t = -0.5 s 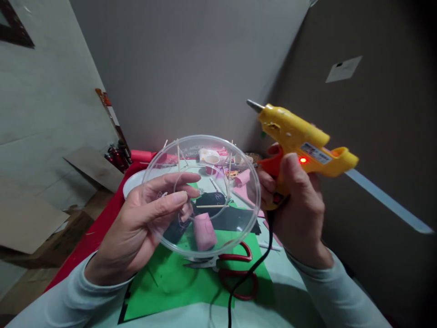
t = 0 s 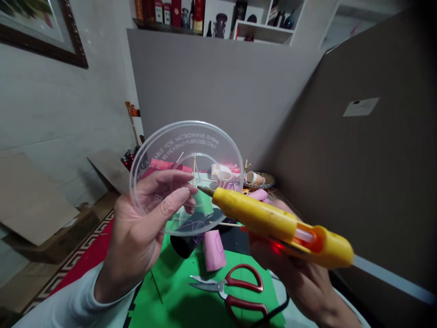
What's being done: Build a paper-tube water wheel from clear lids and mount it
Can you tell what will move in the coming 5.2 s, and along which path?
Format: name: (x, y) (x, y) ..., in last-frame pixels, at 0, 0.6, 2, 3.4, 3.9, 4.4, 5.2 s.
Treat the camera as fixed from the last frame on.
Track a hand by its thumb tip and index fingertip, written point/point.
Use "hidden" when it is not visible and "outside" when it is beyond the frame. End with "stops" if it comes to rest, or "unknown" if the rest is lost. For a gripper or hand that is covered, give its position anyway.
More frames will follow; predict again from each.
clear round plastic lid: (189, 178) (189, 180) (210, 212) (200, 208) (194, 206) (189, 205) (207, 208)
yellow hot glue gun: (277, 228) (277, 227) (249, 204) (264, 221) (246, 204) (253, 210) (263, 219)
left hand: (192, 184)/(193, 176) (194, 191)/(192, 187) (192, 240)/(199, 209) (212, 223)/(214, 205) unknown
right hand: (253, 249)/(249, 239) (251, 236)/(251, 232) (251, 219)/(255, 246) (250, 231)/(253, 247) (248, 217)/(246, 238) unknown

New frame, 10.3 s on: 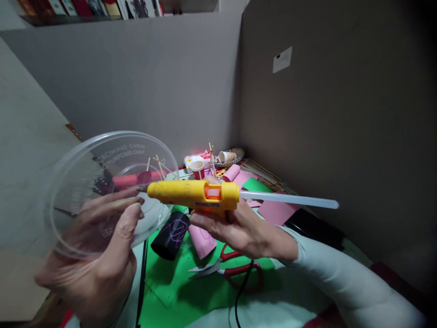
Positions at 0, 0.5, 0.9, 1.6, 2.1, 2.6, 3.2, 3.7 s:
clear round plastic lid: (117, 192) (115, 191) (114, 183) (190, 194) (144, 179) (120, 182) (110, 181) (113, 180)
yellow hot glue gun: (195, 195) (194, 195) (230, 166) (241, 147) (240, 147) (194, 208) (192, 212) (182, 215)
left hand: (143, 201)/(145, 204) (134, 205)/(141, 200) (119, 193)/(113, 197) unknown
right hand: (185, 222)/(194, 233) (184, 222)/(214, 235) (227, 189)/(237, 217) (217, 172)/(242, 196) (237, 168)/(240, 195) (199, 222)/(199, 223) (197, 231)/(195, 218) (195, 240)/(196, 226)

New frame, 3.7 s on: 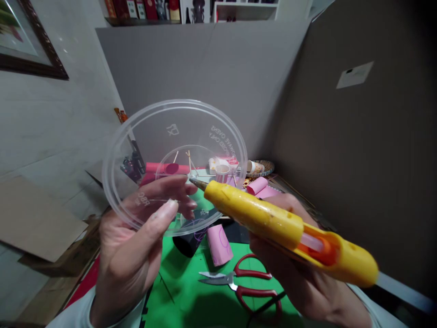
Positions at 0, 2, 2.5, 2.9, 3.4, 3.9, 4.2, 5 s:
clear round plastic lid: (177, 169) hidden hidden hidden (172, 232) (170, 239) (180, 240) (187, 236)
yellow hot glue gun: (284, 231) (291, 241) (284, 235) (274, 232) (269, 233) stops
red-handled scissors: (236, 281) (236, 281) (236, 281) (236, 281) (238, 283) (235, 270) (233, 259) (228, 253)
right hand: (248, 252)/(251, 238) (284, 253)/(291, 256) (276, 243)/(284, 250) (288, 240)/(298, 249) (265, 287)/(244, 279) unknown

